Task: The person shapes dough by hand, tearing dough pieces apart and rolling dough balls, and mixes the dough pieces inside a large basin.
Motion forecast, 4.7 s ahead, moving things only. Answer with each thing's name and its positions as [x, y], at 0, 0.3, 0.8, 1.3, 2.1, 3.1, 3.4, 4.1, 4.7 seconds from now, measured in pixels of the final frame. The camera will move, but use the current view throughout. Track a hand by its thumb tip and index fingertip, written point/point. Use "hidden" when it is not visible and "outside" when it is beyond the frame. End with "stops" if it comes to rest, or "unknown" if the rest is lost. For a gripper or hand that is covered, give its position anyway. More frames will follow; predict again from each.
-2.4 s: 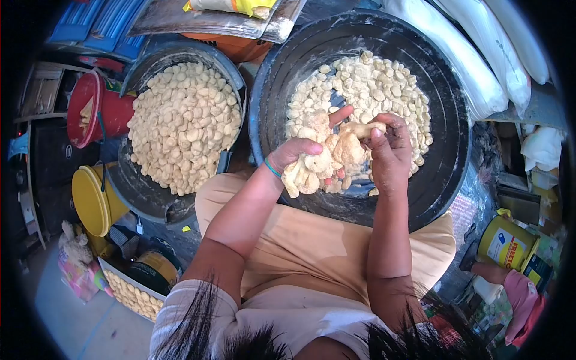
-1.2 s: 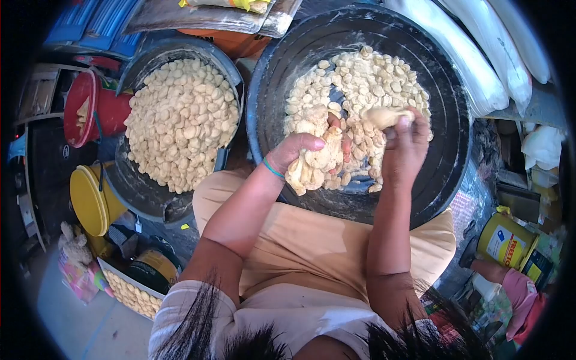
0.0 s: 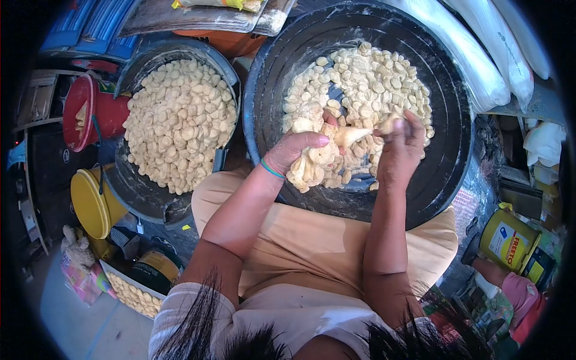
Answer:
left hand: [323, 139]/[333, 123] [323, 139]/[339, 127] [325, 149]/[353, 123] [329, 151]/[356, 132] [317, 112]/[348, 124] [313, 124]/[333, 121] [317, 127]/[335, 122] [308, 116]/[333, 116] [308, 133]/[329, 124]
right hand: [393, 120]/[389, 116] [357, 131]/[349, 125] [353, 123]/[346, 107] [349, 138]/[350, 115] [361, 131]/[365, 115] [339, 139]/[337, 130] [351, 132]/[350, 120] [329, 153]/[328, 135] [418, 126]/[419, 121]

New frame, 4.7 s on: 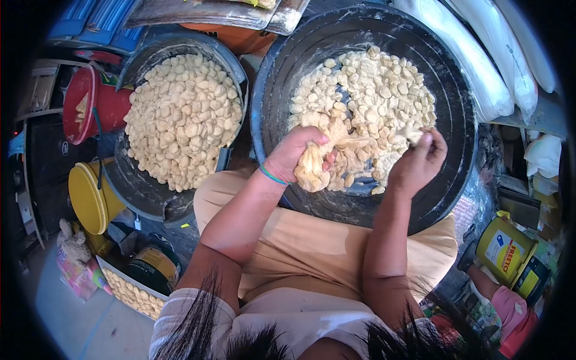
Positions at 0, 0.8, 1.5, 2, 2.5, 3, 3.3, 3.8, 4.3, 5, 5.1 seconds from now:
lump of pale dough: [317, 160] [320, 155] [317, 168] [324, 146] [320, 163] [317, 147] [332, 158] [334, 150] [334, 149] [323, 138] [323, 134]
left hand: [320, 137]/[340, 129] [323, 130]/[345, 119] [326, 127]/[334, 111] [317, 114]/[343, 124] [323, 113]/[348, 136] [304, 110]/[323, 118] [340, 132]/[346, 128] [346, 133]/[347, 135] [341, 126]/[345, 138] [291, 100]/[309, 107] [284, 100]/[299, 107]
right hand: [428, 136]/[429, 130] [384, 137]/[386, 111] [329, 152]/[335, 131] [385, 125]/[383, 115] [326, 148]/[330, 131] [322, 170]/[319, 144] [346, 138]/[356, 130] [349, 142]/[353, 115] [366, 127]/[364, 116] [327, 154]/[333, 132] [338, 148]/[347, 129]

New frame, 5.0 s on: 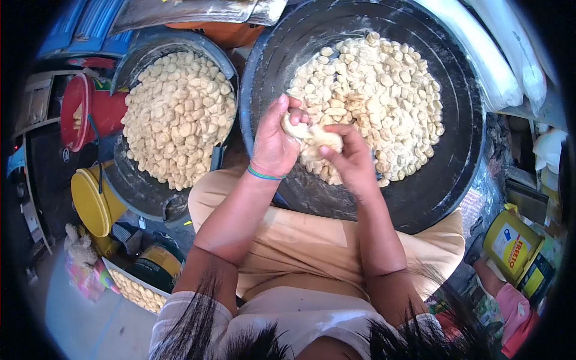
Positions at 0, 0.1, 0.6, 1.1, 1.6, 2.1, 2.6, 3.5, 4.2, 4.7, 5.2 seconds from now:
lump of pale dough: [313, 135] [314, 131] [341, 120] [300, 112] [295, 111] hidden hidden hidden hidden hidden hidden
left hand: [275, 95]/[296, 102] [268, 96]/[285, 102] [324, 114]/[331, 107] [304, 103]/[306, 104] [305, 107]/[310, 94] [310, 118]/[309, 104] [327, 106]/[329, 109] [306, 121]/[302, 106] [309, 110]/[304, 101] [303, 102]/[299, 97] [310, 107]/[304, 102]
right hand: [319, 151]/[326, 127] [330, 145]/[341, 124] [344, 136]/[361, 101] [384, 124]/[393, 124] [354, 119]/[351, 107] [341, 140]/[319, 147] [340, 118]/[333, 112] [328, 69]/[334, 62] [302, 107]/[319, 83] [322, 50]/[334, 44] [333, 161]/[322, 142]

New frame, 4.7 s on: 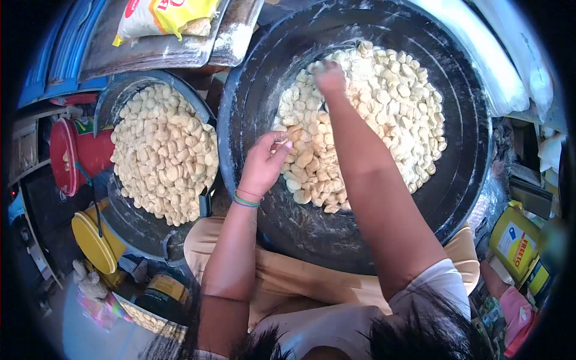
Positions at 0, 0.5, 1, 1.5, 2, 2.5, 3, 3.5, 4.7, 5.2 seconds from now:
handful of dough pieces: hidden hidden hidden hidden hidden hidden hidden [322, 191] [322, 192] [140, 177]
left hand: [288, 145]/[284, 137] [296, 152]/[291, 142] [292, 144]/[288, 138] [289, 141]/[286, 134] [282, 136]/[281, 130] [283, 136]/[282, 131] [327, 158]/[304, 136] [333, 183]/[316, 170] [310, 224]/[314, 182] [119, 194]/[109, 175]
right hand: [308, 69]/[322, 59] [329, 193]/[315, 173] [305, 215]/[292, 196] [298, 205]/[291, 172] [289, 129]/[294, 107] [373, 191]/[375, 205] [355, 179]/[342, 191] [351, 180]/[336, 186] [319, 208]/[321, 176] [186, 211]/[182, 176]

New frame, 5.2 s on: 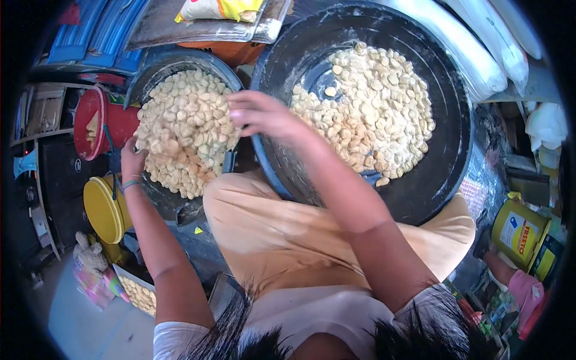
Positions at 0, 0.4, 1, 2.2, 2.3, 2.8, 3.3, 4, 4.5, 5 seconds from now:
handful of dough pieces: hidden hidden hidden hidden hidden hidden [325, 161] [325, 170] [326, 146] [180, 129]
left hand: [147, 148]/[141, 132] [246, 83]/[248, 77] [236, 71]/[236, 71] [190, 123]/[189, 118] [199, 126]/[197, 122] [335, 109]/[319, 100] [334, 135]/[321, 125] [319, 181]/[317, 149] [317, 161]/[315, 125] [164, 135]/[149, 122]
right hand: [232, 113]/[228, 102] [243, 104]/[241, 87] [243, 112]/[242, 94] [279, 100]/[290, 77] [319, 133]/[330, 114] [360, 150]/[348, 169] [338, 151]/[332, 162] [328, 154]/[321, 158] [329, 135]/[319, 135] [208, 104]/[207, 99]

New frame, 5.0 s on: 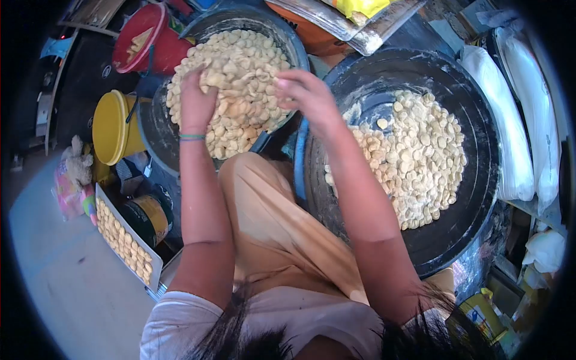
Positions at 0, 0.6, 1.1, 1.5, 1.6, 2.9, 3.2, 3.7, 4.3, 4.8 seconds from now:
left hand: [213, 87]/[204, 66] [343, 122]/[345, 107] [334, 100]/[341, 89] [334, 96]/[339, 87] [334, 96]/[339, 86] [335, 94]/[339, 86] [335, 94]/[338, 86] [338, 94]/[340, 85] [336, 93]/[339, 85] [369, 145]/[375, 138]
right hand: [281, 82]/[279, 76] [347, 205]/[348, 189] [416, 143]/[435, 136] [427, 138]/[444, 138] [410, 146]/[428, 137] [338, 200]/[338, 187] [407, 178]/[426, 170] [400, 179]/[415, 173] [369, 146]/[371, 135] [390, 162]/[394, 154]

